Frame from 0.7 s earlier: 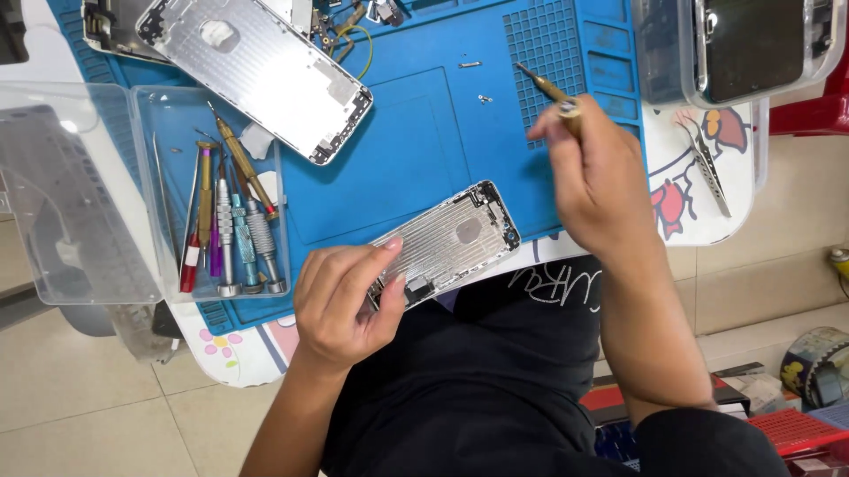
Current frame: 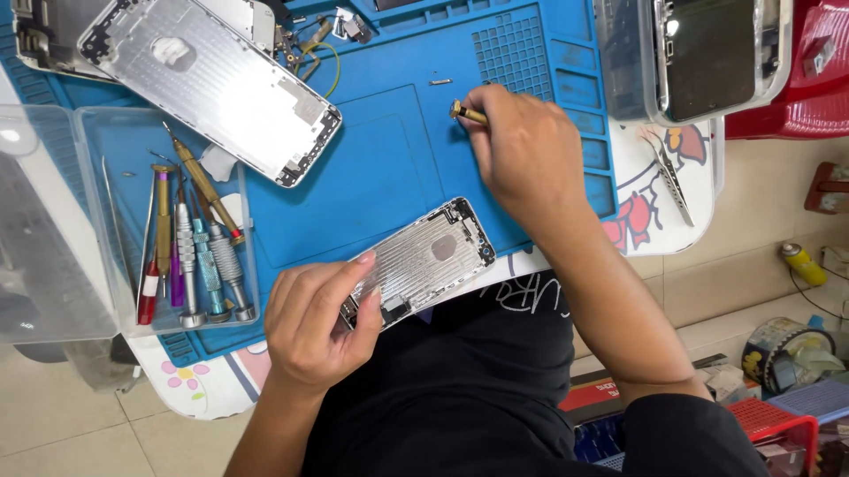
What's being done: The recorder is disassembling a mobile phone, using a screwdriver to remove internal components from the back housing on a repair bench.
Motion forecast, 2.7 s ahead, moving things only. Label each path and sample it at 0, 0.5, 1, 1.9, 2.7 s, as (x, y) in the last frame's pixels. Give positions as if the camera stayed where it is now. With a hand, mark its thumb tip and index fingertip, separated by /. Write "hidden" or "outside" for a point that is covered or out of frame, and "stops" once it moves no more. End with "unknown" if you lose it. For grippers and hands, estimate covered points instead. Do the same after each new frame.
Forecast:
gold precision screwdriver: (471, 115) (492, 116) (489, 100) (472, 90) (512, 108)
left hand: (374, 282)/(364, 256) (368, 286)/(360, 259) (373, 291)/(364, 264) (383, 288)/(366, 258) (356, 287)/(346, 257)
right hand: (465, 118)/(476, 110) (481, 126)/(491, 110) (469, 113)/(482, 105) (460, 109)/(473, 102) (495, 133)/(512, 124)

